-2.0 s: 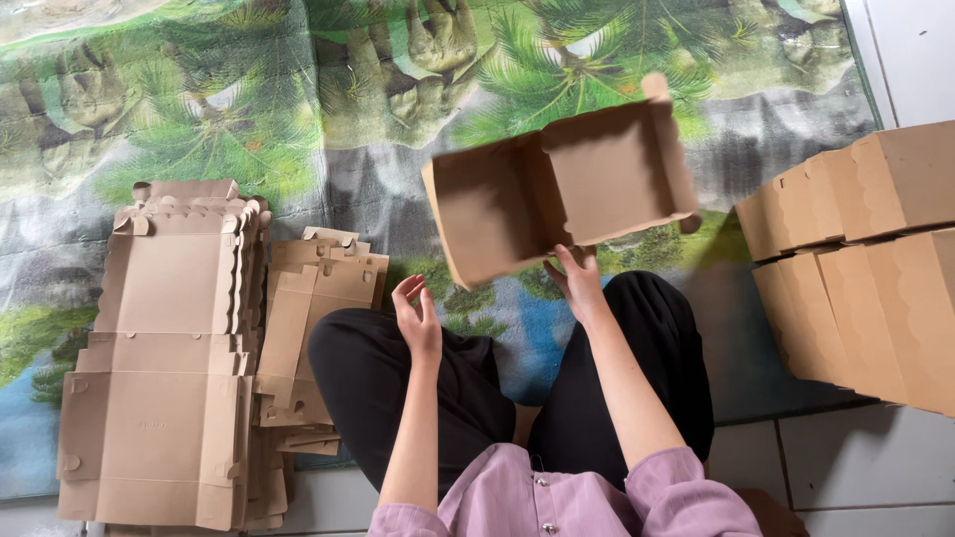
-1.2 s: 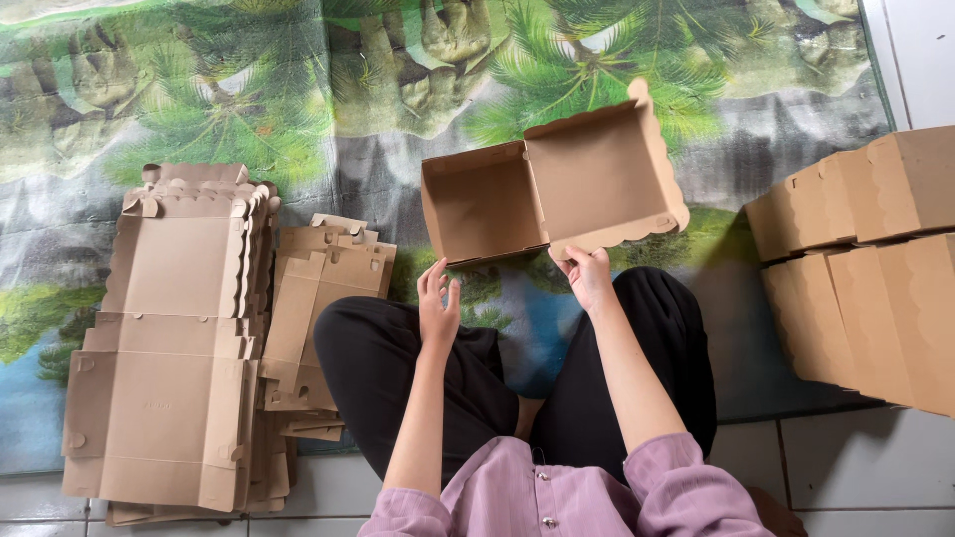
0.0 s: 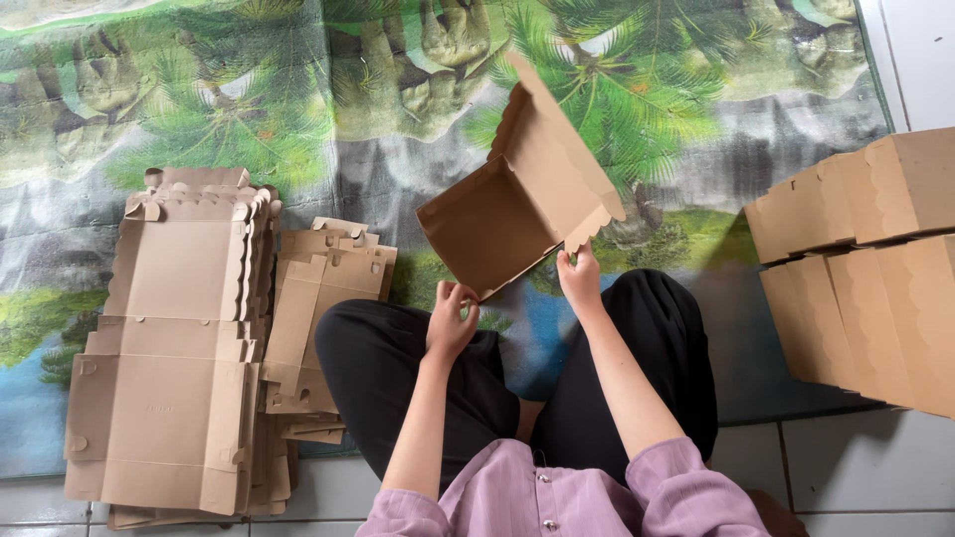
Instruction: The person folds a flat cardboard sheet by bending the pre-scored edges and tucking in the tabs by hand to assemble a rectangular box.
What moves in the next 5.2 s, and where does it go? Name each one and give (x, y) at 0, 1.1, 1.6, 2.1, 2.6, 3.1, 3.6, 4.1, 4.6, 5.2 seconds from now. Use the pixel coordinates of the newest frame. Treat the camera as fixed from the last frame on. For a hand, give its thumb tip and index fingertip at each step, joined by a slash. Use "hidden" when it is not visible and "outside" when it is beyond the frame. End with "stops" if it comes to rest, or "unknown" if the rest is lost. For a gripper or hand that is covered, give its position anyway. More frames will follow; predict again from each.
brown cardboard box with scalloped lid: (522, 201) (523, 249) (516, 245) (510, 282) (503, 281) (497, 286) (492, 223) (521, 213) (521, 227) (525, 220)
left hand: (474, 307)/(475, 302) (450, 247)/(444, 241) (452, 242)/(449, 226) (444, 253)/(452, 242) (406, 229)/(407, 223) (412, 258)/(404, 250) (451, 271)/(442, 267) (540, 305)/(537, 264) (518, 309)/(513, 300) (507, 288)/(507, 291)
right hand: (563, 252)/(575, 232) (580, 238)/(581, 232) (567, 245)/(571, 227) (568, 249)/(564, 240) (559, 254)/(555, 240) (555, 260)/(550, 246) (608, 243)/(608, 223) (559, 272)/(567, 253) (534, 307)/(545, 268) (546, 293)/(553, 265)

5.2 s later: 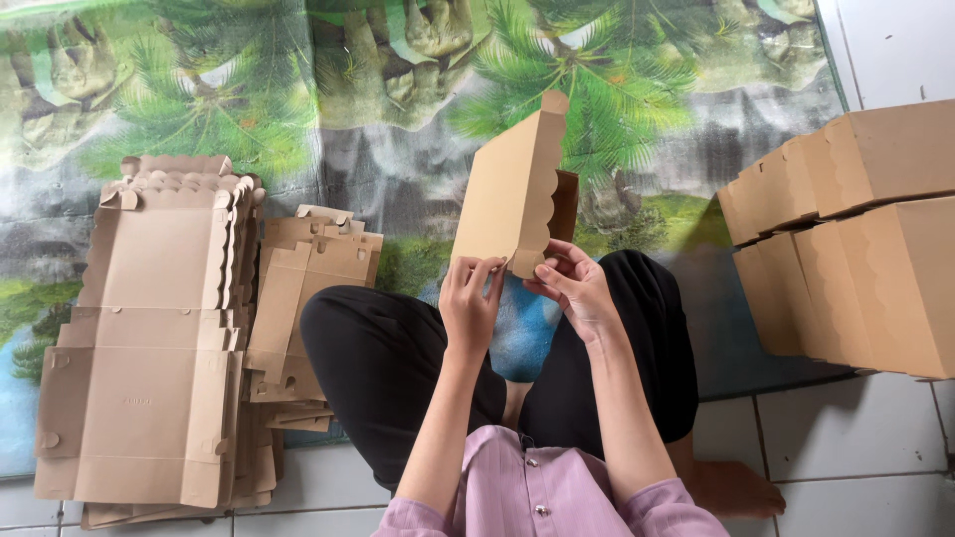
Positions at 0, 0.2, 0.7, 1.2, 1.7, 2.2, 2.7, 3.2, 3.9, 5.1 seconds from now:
brown cardboard box with scalloped lid: (515, 197) (519, 196) (534, 198) (536, 200) (533, 199) (538, 193) (546, 200) (530, 201) (508, 211) (494, 211)
left hand: (498, 264)/(499, 266) (499, 265)/(498, 266) (517, 264)/(513, 262) (516, 267)/(513, 265) (504, 259)/(500, 263) (497, 247)/(494, 251) (501, 258)/(503, 255) (535, 285)/(487, 202) (525, 292)/(487, 214) (529, 306)/(514, 229)
right hand: (537, 268)/(543, 242) (538, 269)/(545, 249) (539, 263)/(550, 262) (531, 270)/(540, 267) (520, 263)/(520, 263) (516, 248)/(517, 243) (528, 247)/(522, 243) (533, 252)/(528, 268) (517, 271)/(510, 254) (530, 246)/(532, 251)

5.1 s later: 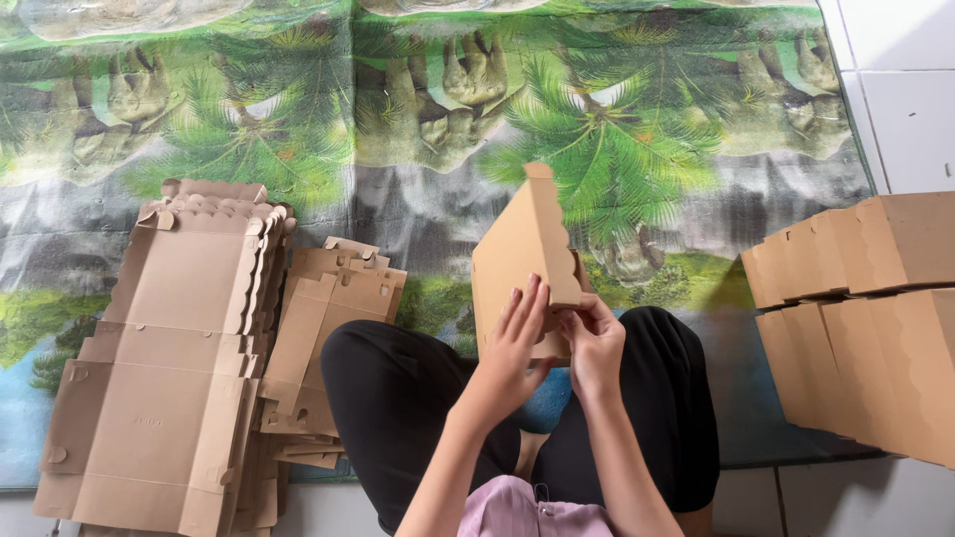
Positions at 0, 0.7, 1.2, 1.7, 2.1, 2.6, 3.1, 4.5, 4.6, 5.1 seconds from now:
brown cardboard box with scalloped lid: (525, 265) (516, 267) (517, 262) (515, 254) (512, 276) (511, 281) stops
left hand: (554, 362)/(545, 286) (435, 297)/(441, 258) (437, 235)/(414, 184) (509, 279)/(525, 266) (543, 296)/(536, 299) (544, 309)/(529, 314) (560, 319)/(552, 314) (564, 336)/(565, 328) (563, 332)/(558, 320) (561, 334)/(552, 330)
right hand: (558, 302)/(560, 308) (578, 278)/(601, 267) (630, 238)/(644, 240) (580, 278)/(587, 268) (547, 312)/(550, 306) (559, 319)/(564, 317) (569, 317)/(577, 318) (578, 337)/(578, 330) (569, 341)/(572, 327) (556, 359)/(555, 326)

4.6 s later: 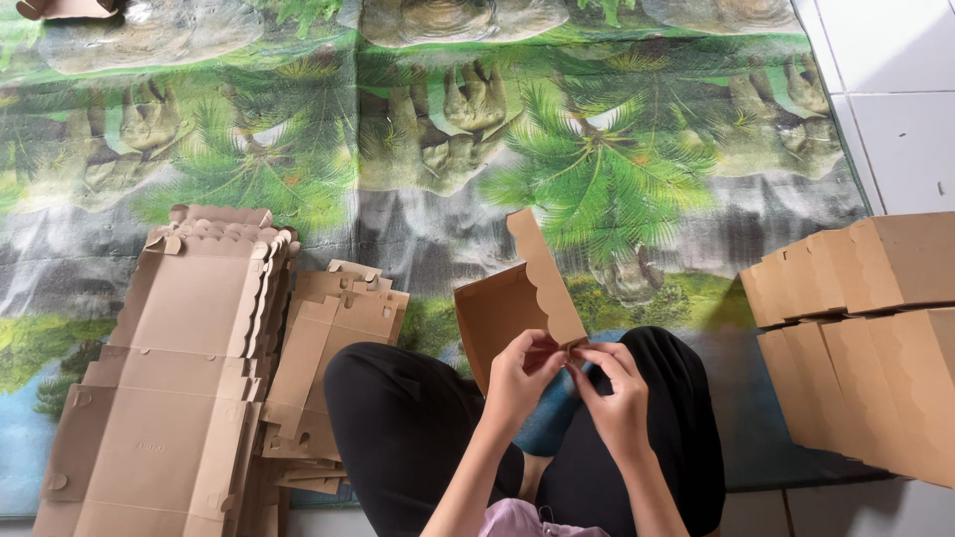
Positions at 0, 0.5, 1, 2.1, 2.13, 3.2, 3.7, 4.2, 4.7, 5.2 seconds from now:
brown cardboard box with scalloped lid: (519, 307) (514, 308) (511, 301) (511, 309) (511, 309) (559, 286) (564, 285) (501, 294) (520, 290) (530, 284)
left hand: (564, 356)/(559, 344) (562, 358)/(553, 354) (524, 346)/(530, 343) (559, 361)/(549, 364) (557, 359)/(550, 362) (507, 361)/(465, 333) (498, 345)/(467, 331) (508, 355)/(466, 330) (514, 369)/(494, 337) (475, 339)/(452, 322)
right hand: (570, 366)/(573, 352) (558, 384)/(556, 350) (539, 389)/(546, 333) (555, 371)/(568, 318) (554, 368)/(569, 318) (647, 340)/(645, 315) (591, 346)/(597, 340) (571, 332)/(563, 289) (562, 328)/(555, 307) (569, 343)/(577, 308)

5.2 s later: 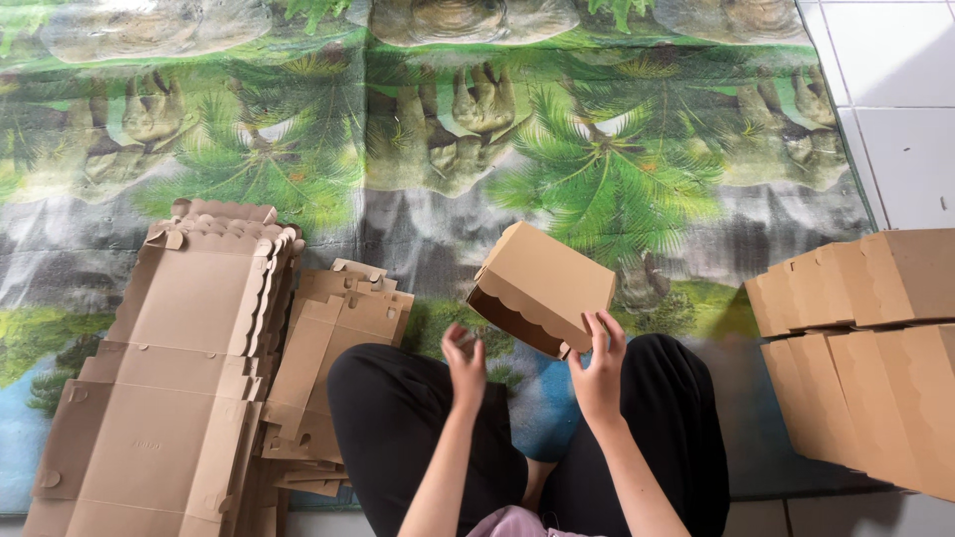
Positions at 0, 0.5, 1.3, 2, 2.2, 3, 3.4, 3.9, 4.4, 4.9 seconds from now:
left hand: (481, 342)/(458, 325) (482, 336)/(469, 310) (466, 329)/(478, 332) (481, 332)/(474, 336) (478, 332)/(469, 335) (483, 332)/(473, 334) (483, 333)/(471, 335) (480, 330)/(472, 332) (490, 337)/(473, 337) (491, 339)/(473, 337)
right hand: (577, 349)/(587, 315) (573, 362)/(576, 321) (588, 342)/(590, 325) (569, 348)/(578, 327) (568, 352)/(575, 330) (567, 357)/(573, 323) (567, 359)/(574, 322) (564, 337)/(589, 304) (574, 337)/(590, 320) (574, 338)/(588, 319)

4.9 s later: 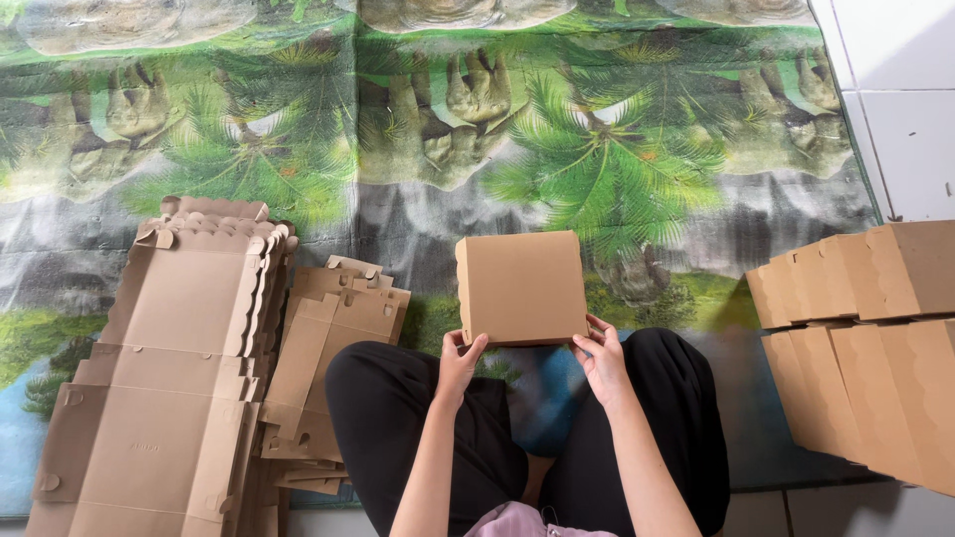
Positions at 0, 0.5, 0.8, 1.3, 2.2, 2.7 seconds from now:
left hand: (488, 336)/(470, 334) (499, 342)/(484, 342) (505, 346)/(488, 348) (517, 348)/(507, 352) (513, 348)/(510, 357) (507, 348)/(507, 356)
right hand: (572, 334)/(587, 315) (537, 335)/(550, 343) (523, 337)/(536, 337) (525, 337)/(529, 339) (542, 331)/(548, 337) (598, 291)/(609, 301)

